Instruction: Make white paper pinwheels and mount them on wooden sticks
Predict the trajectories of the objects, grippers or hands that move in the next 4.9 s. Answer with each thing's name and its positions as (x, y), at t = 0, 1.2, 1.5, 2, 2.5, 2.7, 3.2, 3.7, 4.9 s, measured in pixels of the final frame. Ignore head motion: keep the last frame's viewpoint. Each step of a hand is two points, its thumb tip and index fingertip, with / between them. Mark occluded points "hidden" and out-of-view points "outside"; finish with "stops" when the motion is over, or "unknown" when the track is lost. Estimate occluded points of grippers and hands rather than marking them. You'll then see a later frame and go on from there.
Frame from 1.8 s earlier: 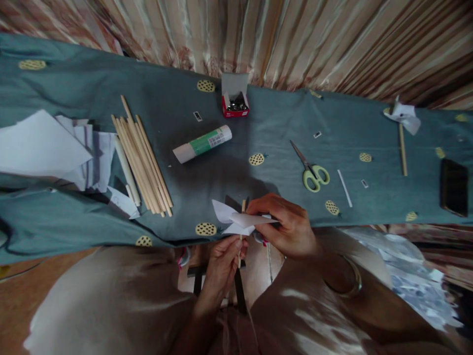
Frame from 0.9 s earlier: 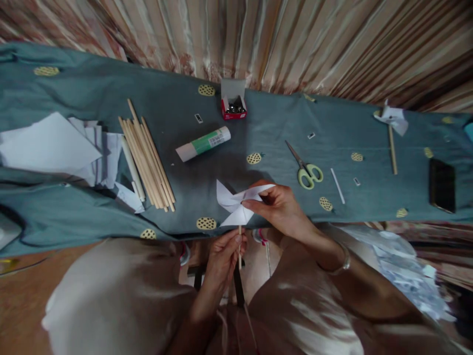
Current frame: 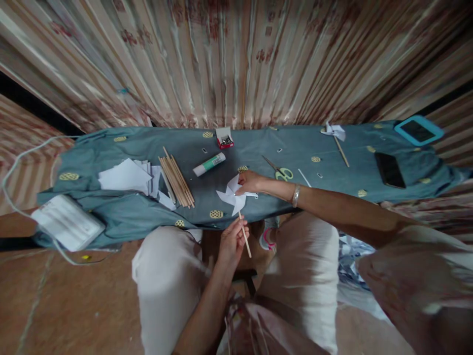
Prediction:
white paper pinwheel on a wooden stick: (237, 198) (238, 199) (235, 190) (237, 155) (243, 151) (242, 150) (237, 146) (252, 154) (250, 150)
left hand: (246, 221)/(242, 218) (246, 221)/(242, 218) (243, 215)/(240, 211) (241, 181)/(242, 180) (249, 174)/(246, 175) (249, 173)/(245, 172) (247, 170)/(242, 169) (256, 180)/(250, 178) (253, 177)/(248, 175)

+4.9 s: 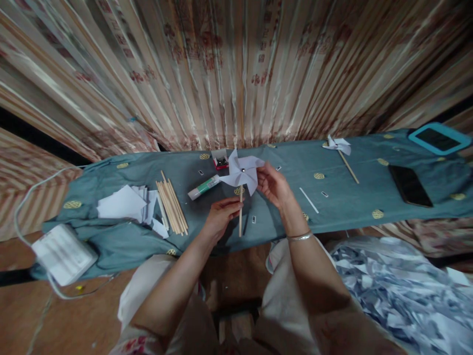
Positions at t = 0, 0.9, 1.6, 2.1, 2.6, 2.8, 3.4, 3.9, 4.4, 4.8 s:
white paper pinwheel on a wooden stick: (243, 176) (262, 191) (259, 189) (260, 188) (259, 188) (258, 187) (255, 185) (252, 183) (247, 180) (245, 178)
left hand: (247, 205)/(243, 200) (259, 220)/(256, 216) (256, 218)/(254, 214) (256, 217)/(253, 213) (256, 217)/(252, 212) (255, 216)/(251, 211) (254, 214)/(250, 210) (251, 212)/(248, 207) (249, 208)/(245, 203) (248, 207)/(244, 203)
right hand: (264, 164)/(256, 172) (266, 178)/(264, 173) (262, 177)/(264, 174) (263, 176)/(264, 175) (261, 178)/(263, 176) (259, 178)/(263, 177) (258, 177)/(262, 177) (259, 175)/(260, 176) (258, 176)/(258, 178) (254, 179)/(255, 181)

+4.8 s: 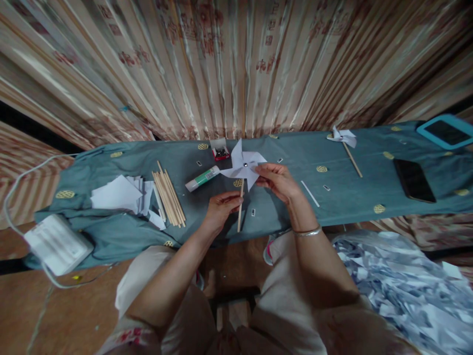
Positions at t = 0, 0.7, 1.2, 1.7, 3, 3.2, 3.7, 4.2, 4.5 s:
right hand: (254, 170)/(255, 172) (269, 161)/(269, 167) (262, 161)/(263, 170) (259, 163)/(259, 171) (259, 163)/(254, 172) (267, 155)/(261, 165) (259, 161)/(262, 168) (255, 164)/(256, 169) (253, 165)/(255, 171)

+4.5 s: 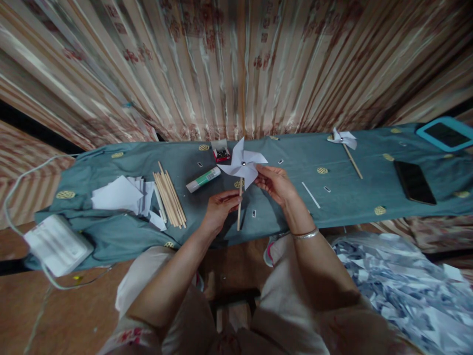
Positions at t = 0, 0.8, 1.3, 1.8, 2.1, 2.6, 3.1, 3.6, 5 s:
right hand: (255, 166)/(256, 172) (254, 169)/(253, 179) (268, 155)/(262, 163) (261, 163)/(262, 168) (258, 164)/(260, 170) (255, 165)/(257, 172) (251, 168)/(252, 171) (246, 171)/(248, 171) (260, 164)/(257, 163)

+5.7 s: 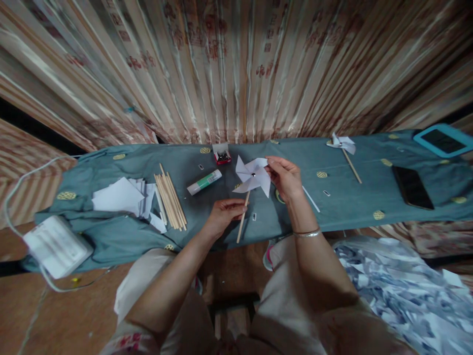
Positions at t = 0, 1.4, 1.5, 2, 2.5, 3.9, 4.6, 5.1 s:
white paper pinwheel on a wooden stick: (252, 178) (236, 168) (235, 167) (233, 166) (235, 167) (249, 176) (244, 174) (241, 173)
left hand: (252, 209)/(248, 204) (241, 197)/(237, 193) (241, 197)/(236, 193) (241, 196)/(236, 193) (243, 198)/(237, 193) (251, 209)/(247, 203) (248, 204)/(244, 199) (246, 202)/(241, 197)
right hand: (266, 160)/(267, 160) (251, 174)/(253, 177) (250, 175)/(251, 178) (243, 182)/(244, 186) (237, 186)/(242, 191) (257, 170)/(253, 169) (250, 177)/(248, 166) (251, 173)/(250, 169)

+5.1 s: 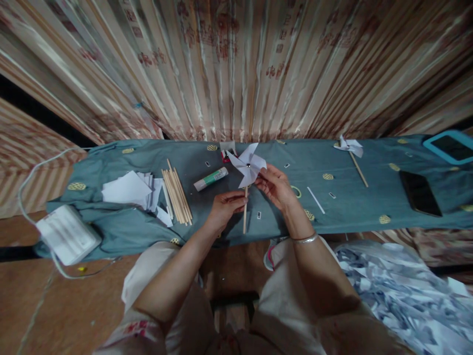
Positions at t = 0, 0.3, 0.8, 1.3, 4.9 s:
white paper pinwheel on a wooden stick: (248, 171) (244, 168) (232, 163) (227, 162) (346, 149)
left hand: (253, 200)/(248, 195) (251, 197)/(246, 193) (240, 193)/(237, 189) (234, 193)/(231, 188) (248, 216)/(248, 209)
right hand: (260, 170)/(258, 167) (259, 172)/(257, 171) (237, 205)/(242, 208) (233, 210)/(238, 213) (302, 175)/(306, 173)

